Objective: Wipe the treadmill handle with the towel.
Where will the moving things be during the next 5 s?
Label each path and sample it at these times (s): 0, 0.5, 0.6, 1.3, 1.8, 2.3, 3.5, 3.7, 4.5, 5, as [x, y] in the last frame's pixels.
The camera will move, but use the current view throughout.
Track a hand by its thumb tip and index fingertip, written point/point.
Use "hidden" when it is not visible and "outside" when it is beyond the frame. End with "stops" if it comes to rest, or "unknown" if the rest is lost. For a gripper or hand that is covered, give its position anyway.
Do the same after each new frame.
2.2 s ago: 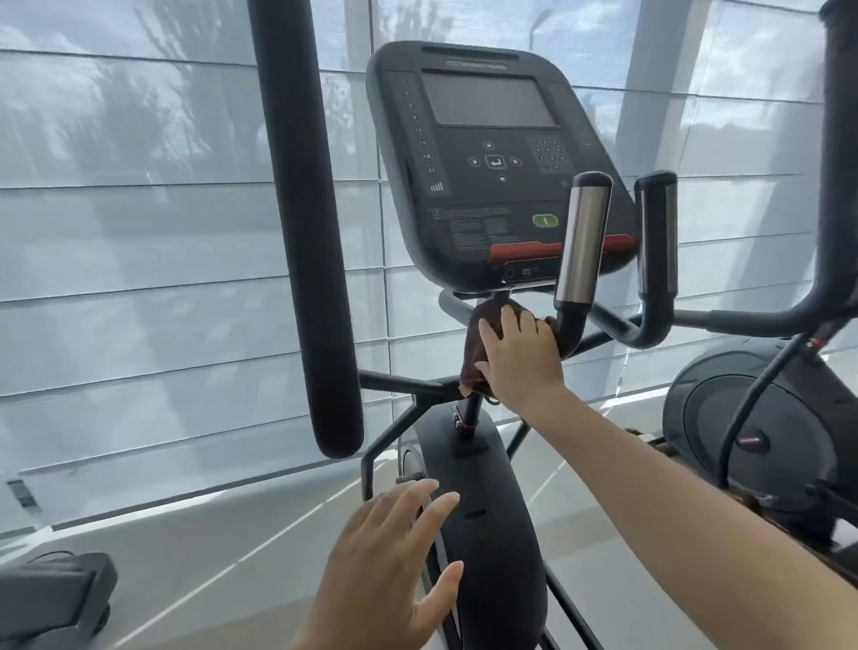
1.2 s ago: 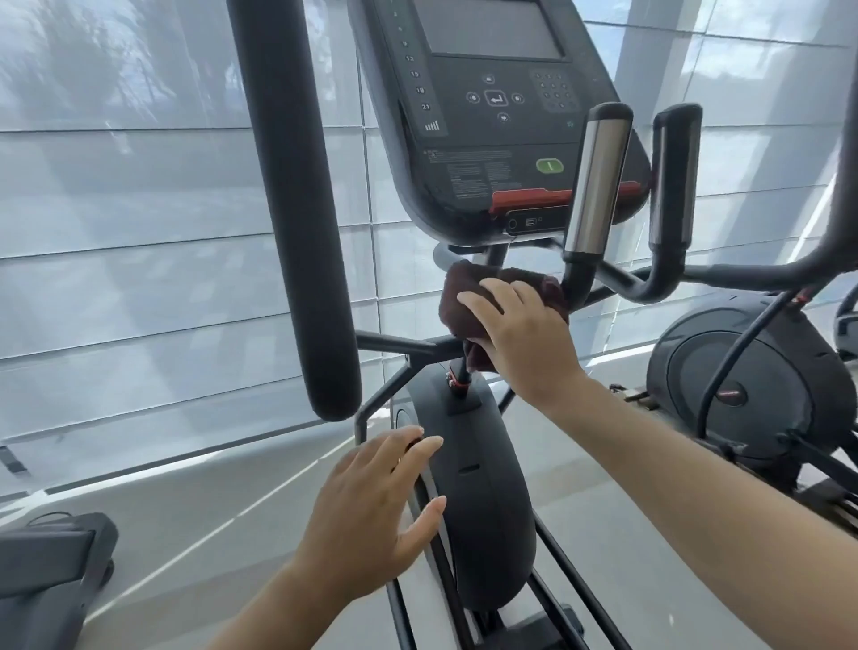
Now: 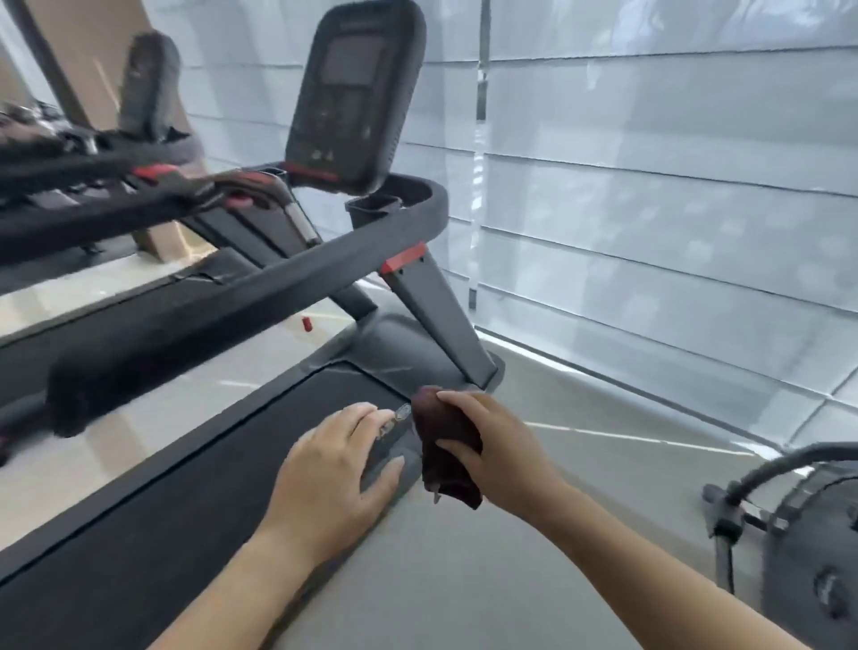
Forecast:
dark brown towel: [444, 442] [300, 356] [300, 333] [282, 255] [273, 219] [281, 274] [185, 317] [204, 310] [141, 324] [165, 315]
left hand: [396, 459]/[390, 418] [239, 359]/[239, 337] [236, 338]/[234, 319] [234, 291]/[224, 300] [234, 288]/[223, 296] [217, 284]/[217, 291] [133, 328]/[139, 322] [135, 328]/[139, 320] [37, 348]/[62, 345] [79, 308]/[100, 308]
right hand: [441, 434]/[437, 391] [296, 352]/[297, 318] [294, 327]/[294, 295] [274, 247]/[274, 227] [271, 223]/[265, 200] [248, 258]/[249, 247] [157, 292]/[163, 295] [172, 271]/[174, 277] [115, 296]/[135, 284] [145, 294]/[166, 277]

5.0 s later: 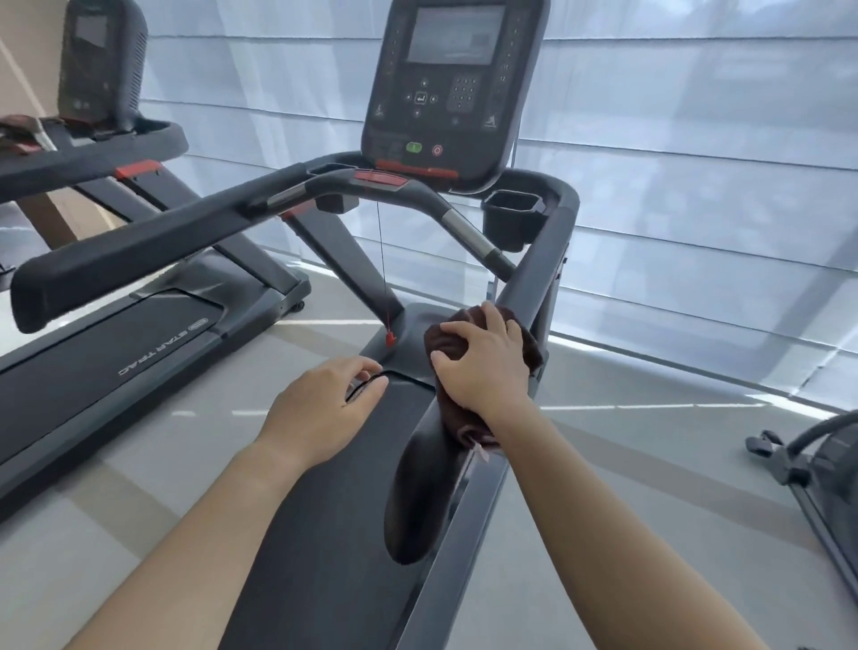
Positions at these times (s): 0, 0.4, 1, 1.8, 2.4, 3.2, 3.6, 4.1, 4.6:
dark brown towel: [464, 370] [460, 371] [444, 418] [529, 287] [541, 256] [536, 247] [488, 199] [492, 211] [507, 194]
left hand: [382, 379]/[383, 372] [405, 348]/[410, 342] [378, 312]/[397, 321] [488, 230]/[496, 233] [482, 227]/[464, 234] [479, 188]/[478, 196] [449, 176]/[451, 182] [450, 181]/[452, 188] [453, 181]/[456, 188]
right hand: [438, 346]/[439, 320] [437, 350]/[451, 312] [422, 386]/[470, 363] [507, 265]/[537, 243] [522, 242]/[550, 222] [526, 239]/[546, 219] [472, 197]/[484, 183] [466, 218]/[478, 205] [500, 181]/[511, 170]

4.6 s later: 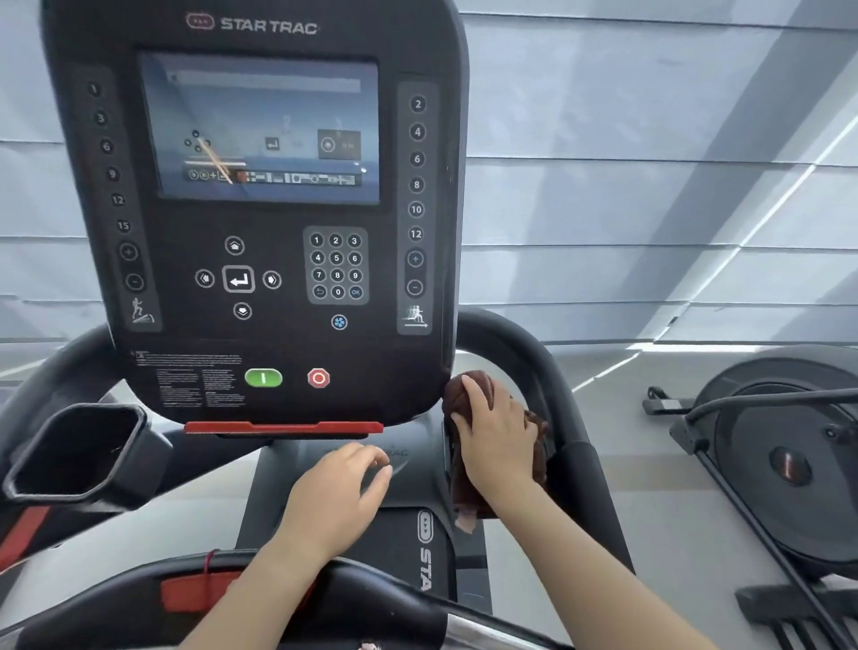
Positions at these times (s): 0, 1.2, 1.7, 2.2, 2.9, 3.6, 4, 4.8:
dark brown towel: [483, 442] [478, 504] [481, 538] [410, 584] [478, 628] outside outside outside
left hand: [386, 466]/[389, 462] [388, 467]/[392, 470] [383, 518]/[384, 516] [352, 566]/[336, 572] [350, 569]/[327, 582] [348, 565]/[327, 583] [345, 561]/[326, 583] [344, 557]/[327, 578]
right hand: [459, 411]/[466, 376] [465, 487]/[462, 442] [472, 508]/[466, 458] [383, 584]/[412, 540] [441, 611]/[468, 578] outside/[444, 606] outside/[534, 603] [489, 646]/[505, 596]

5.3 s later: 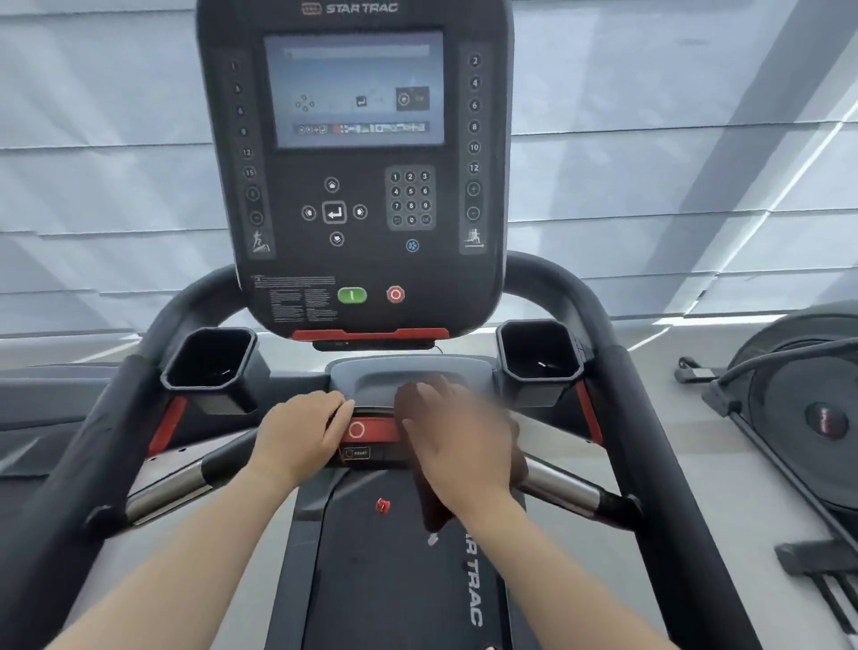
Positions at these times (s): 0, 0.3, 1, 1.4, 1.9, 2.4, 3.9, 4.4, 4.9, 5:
dark brown towel: [436, 442] [458, 451] [344, 443] [369, 438] [346, 440] [351, 438] [171, 480] [173, 482] [140, 417] [145, 391]
left hand: [346, 400]/[335, 422] [342, 404]/[331, 426] [278, 413]/[262, 442] [278, 415]/[263, 444] [281, 414]/[269, 439] [275, 419]/[271, 438] [52, 520]/[38, 482] [58, 524]/[33, 482] [109, 425]/[89, 397] [115, 403]/[103, 381]
right hand: [412, 422]/[424, 391] [435, 408]/[447, 388] [320, 425]/[334, 391] [345, 402]/[361, 381] [314, 427]/[341, 390] [335, 408]/[355, 381] [97, 527]/[118, 490] [133, 481]/[155, 453] [116, 389]/[126, 359] [117, 370]/[129, 345]

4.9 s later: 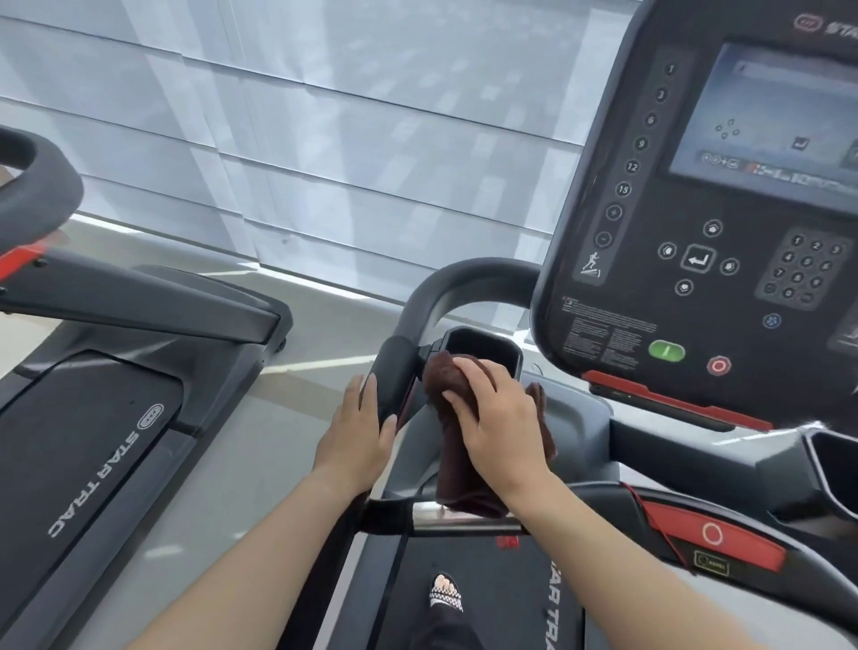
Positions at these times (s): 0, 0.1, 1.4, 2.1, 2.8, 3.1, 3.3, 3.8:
dark brown towel: [469, 432] [454, 395] [469, 386] [468, 389] [349, 442] [272, 626] [280, 607] outside
left hand: [391, 411]/[368, 371] [394, 387]/[376, 356] [390, 379]/[380, 354] [390, 380]/[376, 352] [251, 614]/[256, 590] outside outside outside
right hand: [451, 392]/[457, 360] [434, 365]/[440, 338] [438, 389]/[438, 353] [456, 364]/[449, 335] [301, 451]/[297, 429] outside/[204, 623] [223, 615]/[225, 578] outside

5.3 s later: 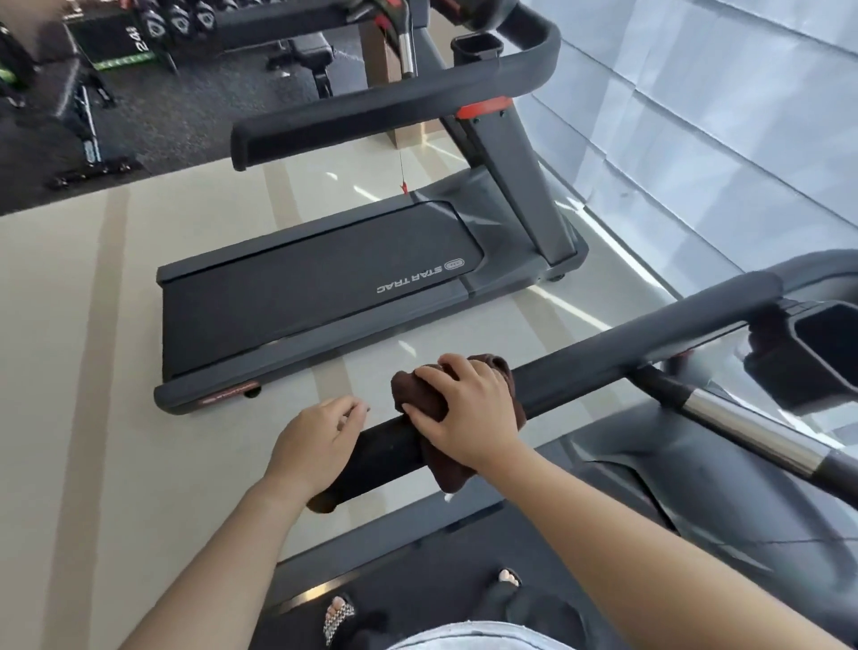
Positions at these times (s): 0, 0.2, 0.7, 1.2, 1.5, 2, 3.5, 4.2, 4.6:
dark brown towel: [448, 415] [369, 444] [362, 442] [477, 393] [500, 389] [402, 430] [295, 455] [291, 461] [418, 423]
left hand: [361, 404]/[370, 410] [280, 413]/[297, 416] [252, 410]/[271, 423] [357, 387]/[367, 398] [406, 361]/[413, 371] [309, 367]/[322, 376] [405, 463]/[399, 477] [385, 424]/[396, 446] [463, 348]/[479, 366]
right hand: [409, 404]/[421, 377] [325, 437]/[346, 406] [330, 420]/[352, 393] [465, 356]/[494, 338] [490, 360]/[525, 339] [392, 404]/[451, 401] [306, 453]/[299, 500] [301, 467]/[296, 502] [442, 396]/[456, 415]

